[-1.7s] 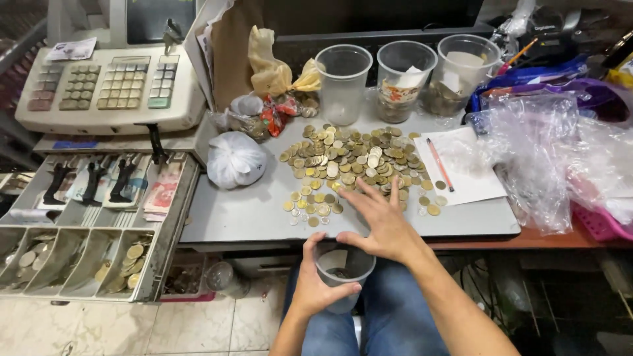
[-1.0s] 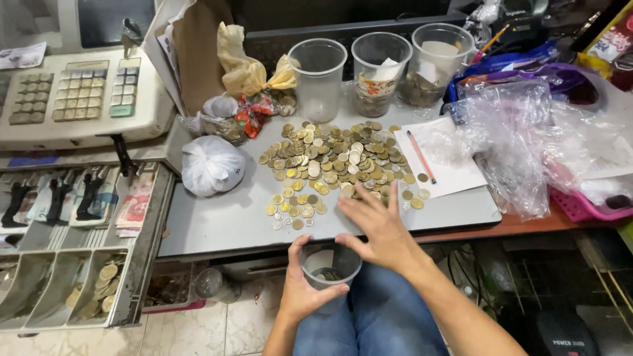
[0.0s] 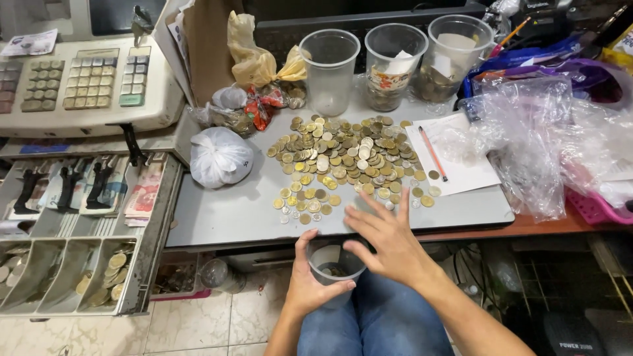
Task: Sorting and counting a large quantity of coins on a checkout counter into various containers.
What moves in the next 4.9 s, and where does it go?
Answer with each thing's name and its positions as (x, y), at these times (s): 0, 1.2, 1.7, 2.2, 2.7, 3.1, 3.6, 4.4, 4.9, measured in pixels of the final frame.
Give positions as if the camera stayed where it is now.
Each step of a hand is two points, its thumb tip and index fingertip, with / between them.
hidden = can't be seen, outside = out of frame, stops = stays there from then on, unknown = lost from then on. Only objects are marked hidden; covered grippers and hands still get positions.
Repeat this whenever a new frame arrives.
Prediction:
left hand: (352, 286)/(316, 233) (334, 276)/(315, 243) (336, 277)/(317, 245) (331, 277)/(314, 246) (344, 280)/(311, 231) (354, 290)/(321, 230) (353, 290)/(323, 233) (353, 286)/(317, 231) (351, 289)/(317, 233)

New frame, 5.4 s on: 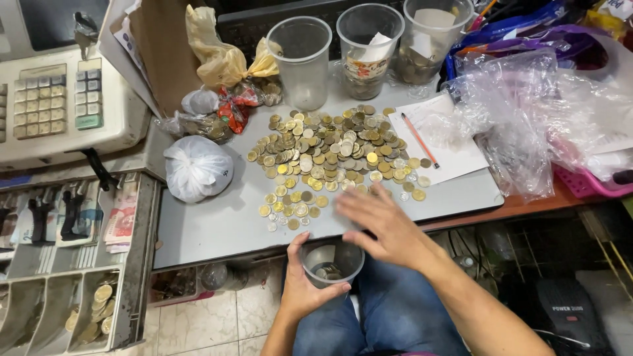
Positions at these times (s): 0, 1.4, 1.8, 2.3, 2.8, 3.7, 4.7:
right hand: (343, 239)/(331, 208) (354, 210)/(335, 197) (353, 244)/(329, 243) (339, 223)/(341, 190) (336, 215)/(345, 171) (337, 219)/(335, 183) (312, 215)/(309, 176)

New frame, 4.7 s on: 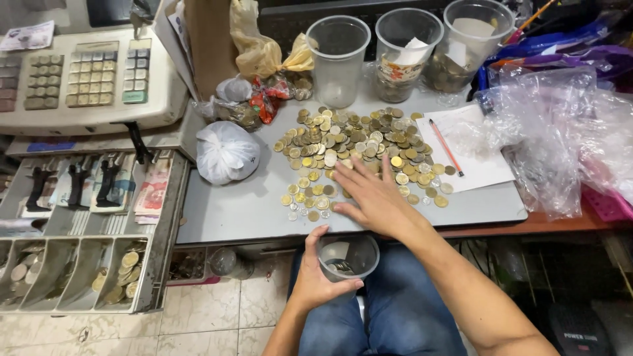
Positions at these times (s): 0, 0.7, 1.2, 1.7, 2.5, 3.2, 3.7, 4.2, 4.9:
clear plastic cup with a few coins: (348, 259) (347, 257) (347, 258) (346, 258) (347, 258) (318, 264) (314, 263) (340, 263) (331, 258)
left hand: (359, 284)/(326, 229) (360, 282)/(326, 228) (358, 283)/(325, 229) (358, 284)/(325, 229) (360, 284)/(327, 228) (335, 288)/(287, 235) (333, 283)/(289, 231) (356, 289)/(313, 228) (348, 279)/(293, 220)
right hand: (333, 209)/(333, 171) (349, 227)/(348, 188) (357, 252)/(352, 222) (354, 232)/(351, 207) (352, 248)/(349, 222) (318, 209)/(312, 201) (311, 243)/(305, 224) (391, 234)/(399, 198) (342, 206)/(308, 183)

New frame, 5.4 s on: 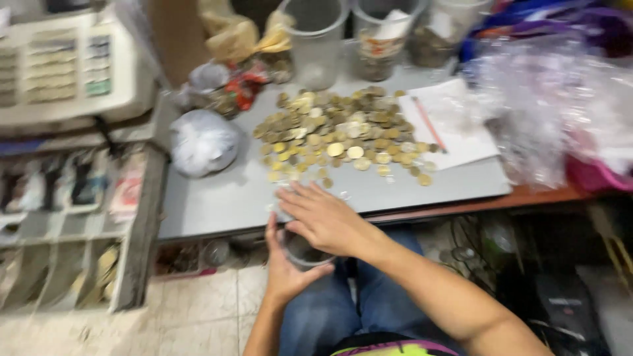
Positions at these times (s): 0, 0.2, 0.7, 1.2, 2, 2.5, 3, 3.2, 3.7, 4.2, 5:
clear plastic cup with a few coins: (307, 248) (314, 252) (333, 246) stops
left hand: (331, 267)/(275, 213) (332, 274)/(276, 215) (346, 272)/(299, 206) (350, 273)/(307, 205) (349, 271)/(317, 213) stops
right hand: (287, 227)/(278, 201) (310, 225)/(304, 192) (376, 201)/(392, 164) (340, 194)/(341, 161) (333, 219)/(331, 186) (367, 231)/(366, 196) (386, 196)/(399, 161) (382, 225)/(380, 200) (367, 152)/(391, 121) (376, 192)/(378, 160) (352, 245)/(349, 223)

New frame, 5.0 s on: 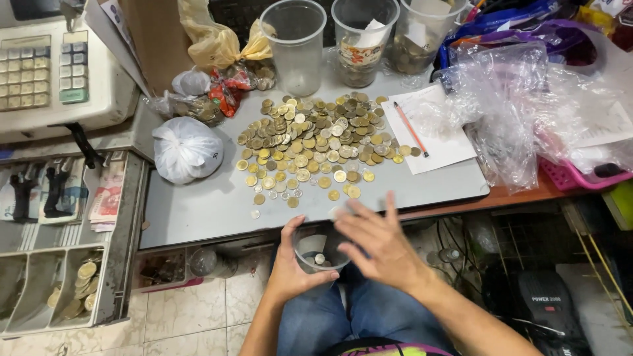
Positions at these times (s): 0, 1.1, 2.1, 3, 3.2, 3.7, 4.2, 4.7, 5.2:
right hand: (337, 249)/(333, 226) (342, 204)/(346, 174) (336, 197)/(338, 155) (335, 180)/(337, 151) (354, 198)/(350, 171) (357, 213)/(358, 175) (330, 210)/(328, 176) (314, 217)/(304, 196) (340, 194)/(348, 161)

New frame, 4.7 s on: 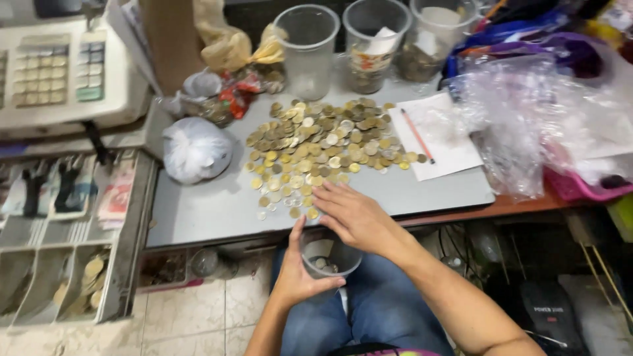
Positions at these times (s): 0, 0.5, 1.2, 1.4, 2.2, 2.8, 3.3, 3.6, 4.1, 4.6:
left hand: (343, 282)/(304, 215) (342, 283)/(310, 220) stops
right hand: (320, 221)/(311, 199) (347, 199)/(355, 166) (375, 172)/(379, 146) (382, 188)/(379, 167) (369, 207)/(372, 177) (377, 221)/(376, 197) (376, 195)/(388, 153) (367, 253)/(350, 216) (367, 186)/(374, 138) (384, 198)/(402, 142)

